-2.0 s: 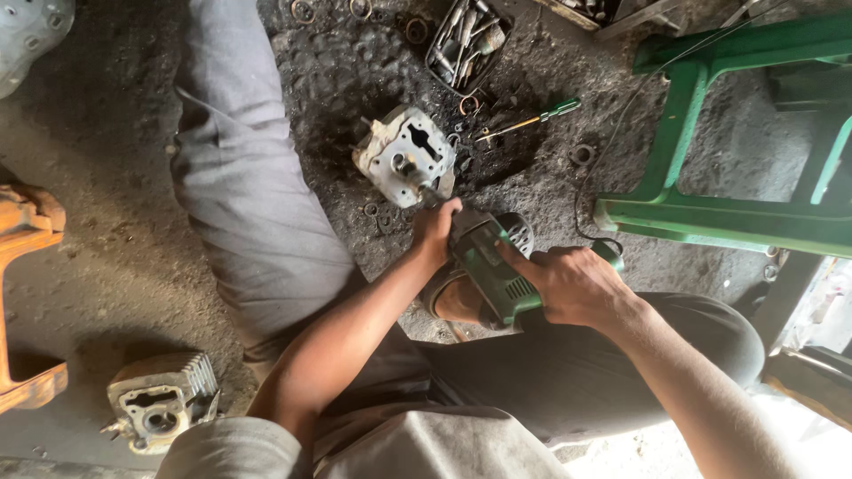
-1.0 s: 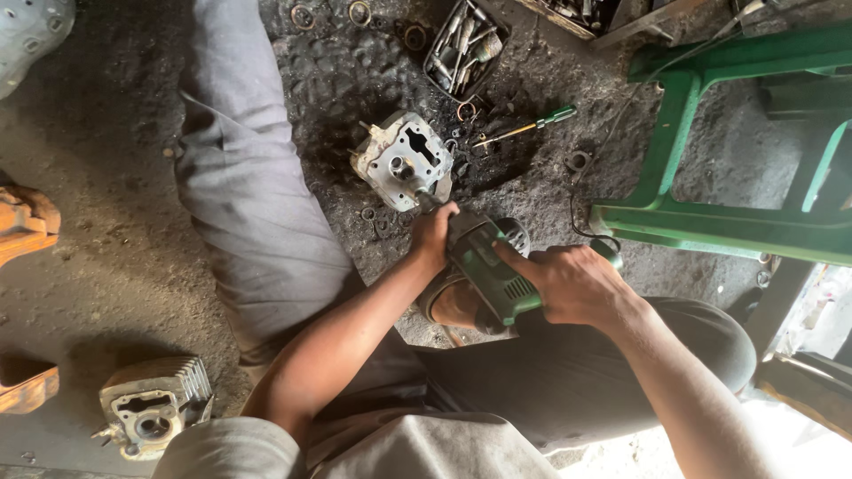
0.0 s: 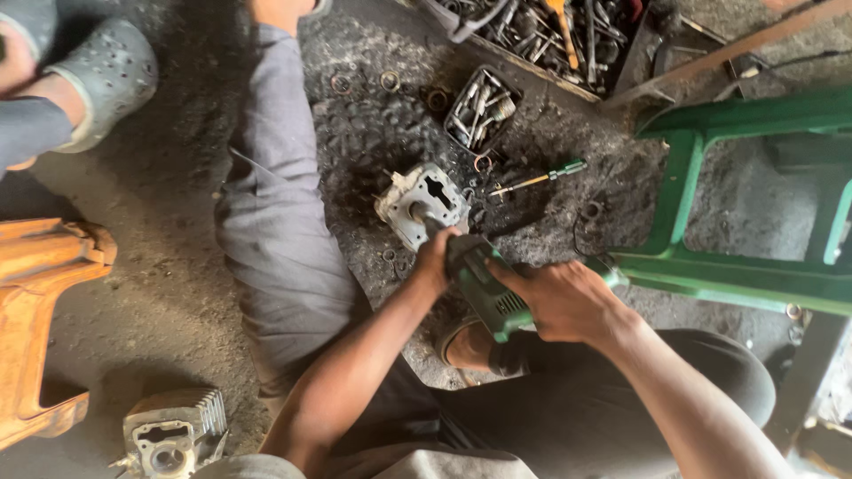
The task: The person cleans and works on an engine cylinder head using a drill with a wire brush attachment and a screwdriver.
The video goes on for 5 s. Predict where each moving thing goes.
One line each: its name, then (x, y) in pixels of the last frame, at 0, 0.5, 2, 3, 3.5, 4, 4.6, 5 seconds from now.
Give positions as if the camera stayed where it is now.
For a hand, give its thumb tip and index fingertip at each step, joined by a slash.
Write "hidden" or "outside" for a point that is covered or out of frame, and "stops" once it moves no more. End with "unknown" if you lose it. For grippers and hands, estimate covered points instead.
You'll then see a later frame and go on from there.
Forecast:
green electric drill: (485, 282) (478, 290) (494, 304) (633, 243) (597, 245) (587, 225) stops
green-handled screwdriver: (546, 177) (546, 177) (546, 177) (546, 177) (546, 177) (546, 177) (547, 185) (498, 196)
left hand: (455, 233)/(457, 240) (439, 233)/(439, 237) (442, 233)/(437, 235) (459, 282)/(446, 278) (465, 275)/(450, 268) (459, 284)/(446, 278) (457, 290)/(442, 282) (447, 279)/(433, 271)
right hand: (548, 305)/(490, 261) (532, 308)/(474, 262) (520, 374)/(516, 357) (625, 293)/(630, 263) (575, 306)/(579, 268) (552, 206)/(549, 176) (558, 186)/(557, 174) (514, 212)/(496, 201)

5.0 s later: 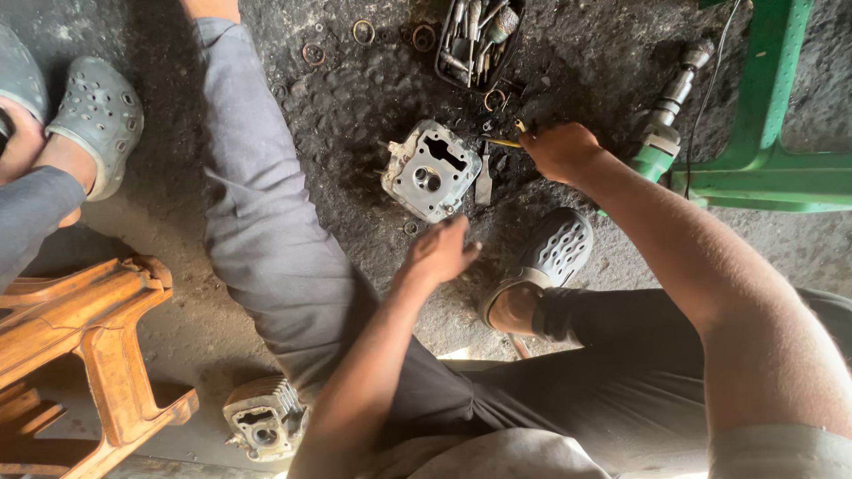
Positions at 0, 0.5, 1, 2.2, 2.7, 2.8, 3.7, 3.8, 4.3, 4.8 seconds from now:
green-handled screwdriver: (516, 144) (418, 129) (382, 101) (415, 118) (412, 122) (421, 118) (449, 135) (453, 137) (453, 135) (437, 122)
flat metal scraper: (483, 182) (483, 182) (478, 181) hidden (522, 80) (518, 105) (475, 135) (493, 124) (491, 118) (496, 112)
left hand: (475, 247)/(459, 238) (435, 154)/(420, 113) (407, 119)/(399, 123) (444, 131)/(421, 133) (451, 128)/(427, 108) (456, 132)/(433, 120) (475, 146)/(456, 118) (474, 146)/(455, 117) (475, 146)/(457, 127) (469, 140)/(452, 139)
right hand: (550, 149)/(528, 137) (425, 151)/(410, 122) (485, 162)/(495, 157) (518, 141)/(519, 149) (567, 106)/(581, 81) (577, 138)/(596, 122) (513, 172)/(520, 171) (517, 173)/(528, 179) (509, 168)/(521, 168) (522, 160)/(539, 166)

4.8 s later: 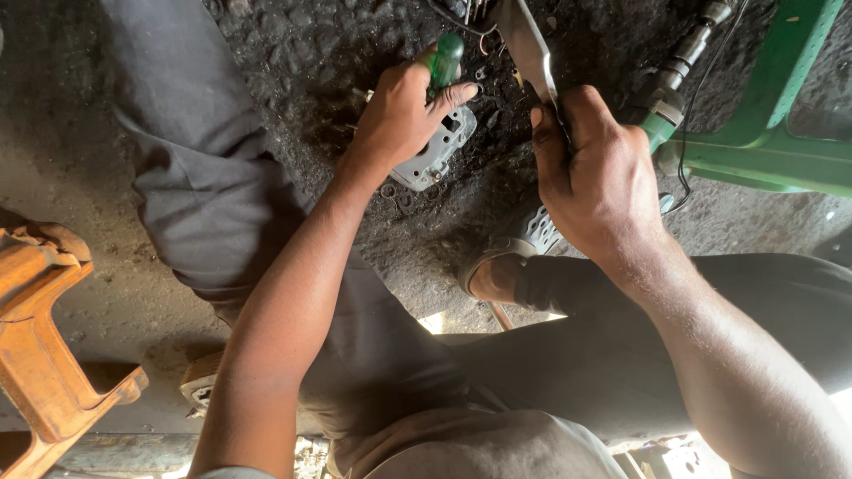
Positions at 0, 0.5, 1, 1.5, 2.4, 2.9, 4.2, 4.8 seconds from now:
green-handled screwdriver: (445, 67) (450, 97) (441, 92) (487, 189) (489, 151) (461, 91) (446, 83) (431, 71)
flat metal scraper: (530, 56) (515, 70) (517, 86) (539, 164) (519, 144) (509, 103) (487, 78) (491, 134)
left hand: (468, 94)/(446, 92) (470, 121)/(451, 106) (466, 116)/(440, 101) (479, 170)/(495, 169) (482, 143)/(492, 132) (483, 107)/(463, 106) (469, 84)/(445, 86) (459, 92)/(439, 67)
right hand: (540, 121)/(557, 128) (533, 138)/(550, 135) (534, 152)/(555, 152) (533, 216)/(550, 215) (528, 191)/(544, 195) (532, 162)/(550, 155) (510, 140)/(523, 137) (554, 163)/(564, 156)

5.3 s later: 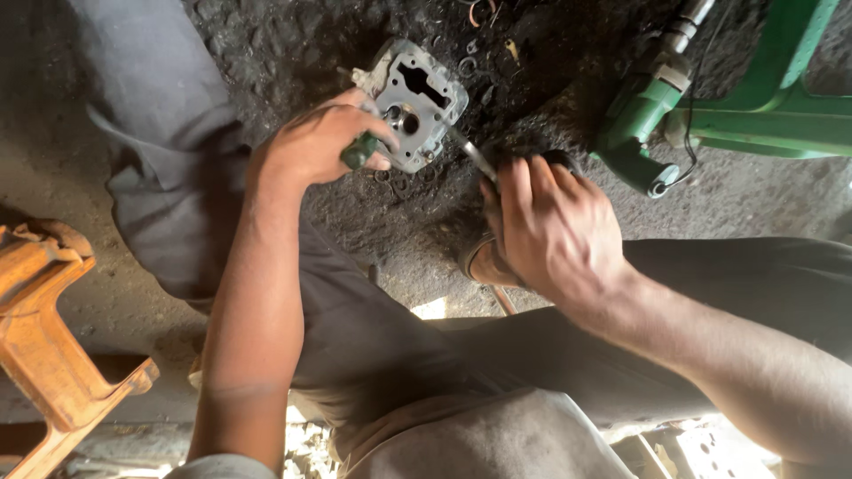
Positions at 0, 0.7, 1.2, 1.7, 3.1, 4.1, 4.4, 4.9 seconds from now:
green-handled screwdriver: (362, 148) (421, 190) (418, 188) (416, 181) (409, 93) (427, 92) (422, 102) (420, 139)
flat metal scraper: (477, 157) (417, 271) (431, 230) (435, 224) (485, 104) (482, 78) (501, 87) (389, 315)
left hand: (388, 171)/(394, 152) (422, 190)/(418, 166) (435, 199)/(409, 152) (437, 180)/(413, 138) (415, 115)/(416, 102) (438, 104)/(435, 70) (438, 128)/(441, 94) (430, 150)/(437, 135)
right hand: (493, 198)/(519, 191) (474, 268)/(475, 257) (467, 253)/(480, 223) (481, 240)/(492, 241) (480, 154)/(504, 163) (490, 131)/(509, 133) (493, 147)/(505, 145) (446, 278)/(466, 280)

